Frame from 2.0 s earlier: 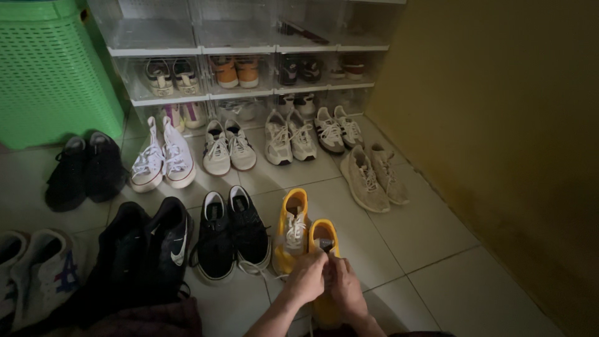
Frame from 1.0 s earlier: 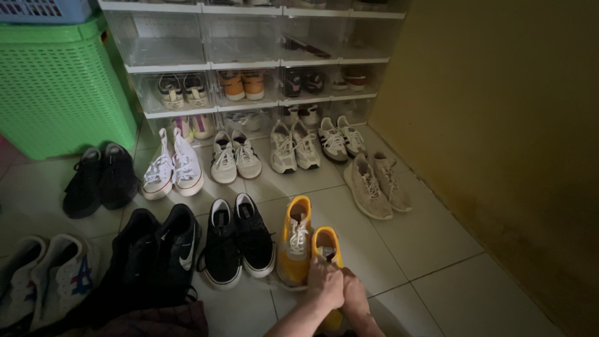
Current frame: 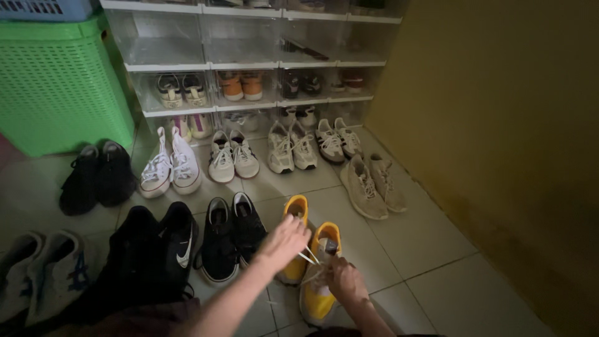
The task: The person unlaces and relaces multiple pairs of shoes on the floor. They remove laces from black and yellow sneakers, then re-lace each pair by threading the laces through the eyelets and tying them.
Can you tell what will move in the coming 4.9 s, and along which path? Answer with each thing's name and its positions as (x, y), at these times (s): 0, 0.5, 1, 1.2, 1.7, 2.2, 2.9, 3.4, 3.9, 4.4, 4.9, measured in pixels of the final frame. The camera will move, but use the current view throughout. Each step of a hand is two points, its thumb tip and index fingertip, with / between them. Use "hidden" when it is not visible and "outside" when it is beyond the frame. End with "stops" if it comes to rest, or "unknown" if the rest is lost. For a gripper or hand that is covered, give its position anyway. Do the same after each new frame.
white shoelace: (312, 260) (309, 249) (307, 236) (301, 247) (300, 237) (325, 280) (331, 277) (334, 270) (344, 269) (325, 266) (322, 265)
left hand: (295, 237)/(298, 232) (299, 223)/(304, 212) (285, 203)/(293, 196) (288, 208)/(286, 210) (274, 214)/(277, 203) (329, 299)/(314, 260) (332, 287)/(311, 261) (332, 287)/(309, 258) (331, 286)/(310, 260) (328, 284)/(309, 256) (312, 273)/(316, 271)
right hand: (330, 271)/(333, 266) (330, 269)/(332, 267) (335, 267)/(338, 263) (334, 270)/(336, 265) (330, 267)/(331, 264) (332, 266)/(332, 262) (344, 286)/(344, 278) (353, 265)/(349, 270) (380, 263)/(369, 273) (397, 205)/(390, 198) (332, 278)/(329, 268)

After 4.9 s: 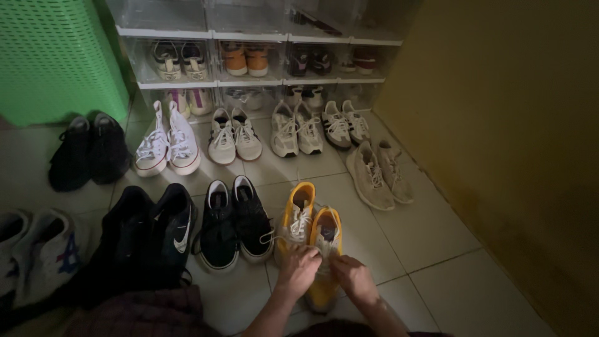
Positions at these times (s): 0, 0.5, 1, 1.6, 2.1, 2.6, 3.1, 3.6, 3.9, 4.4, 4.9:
white shoelace: (324, 255) (326, 246) (327, 248) (323, 254) (316, 262) (305, 257) (294, 256) (294, 250) (286, 233) (316, 261) (319, 258)
left hand: (313, 262)/(317, 260) (320, 261)/(320, 249) (326, 272)/(331, 258) (320, 274)/(315, 275) (314, 260)/(305, 265) (302, 244)/(298, 248) (260, 234)/(263, 229) (276, 225)/(264, 222) (244, 213)/(253, 192) (314, 283)/(311, 261) (327, 278)/(318, 253)
right hand: (334, 268)/(332, 259) (325, 280)/(333, 259) (328, 283)/(335, 260) (327, 271)/(333, 259) (332, 272)/(333, 258) (332, 269)/(331, 255) (329, 269)/(326, 257) (332, 262)/(328, 252) (324, 269)/(329, 252) (321, 269)/(320, 251) (328, 256)/(328, 253)

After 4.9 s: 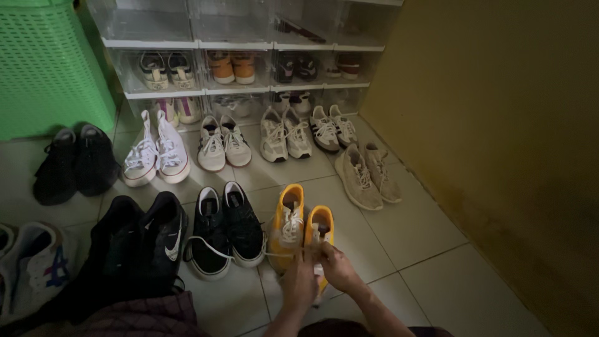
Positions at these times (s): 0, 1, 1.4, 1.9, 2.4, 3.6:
white shoelace: (312, 257) (318, 259) (317, 254) (332, 255) (335, 250) (320, 253)
left hand: (320, 276)/(310, 252) (326, 283)/(307, 255) (321, 272)/(308, 251) (320, 268)/(309, 246) (320, 265)/(308, 242) (311, 252)/(310, 252)
right hand: (321, 256)/(320, 252) (328, 259)/(324, 254) (334, 273)/(339, 279) (351, 260)/(337, 264) (360, 248)/(343, 255) (331, 263)/(331, 257)

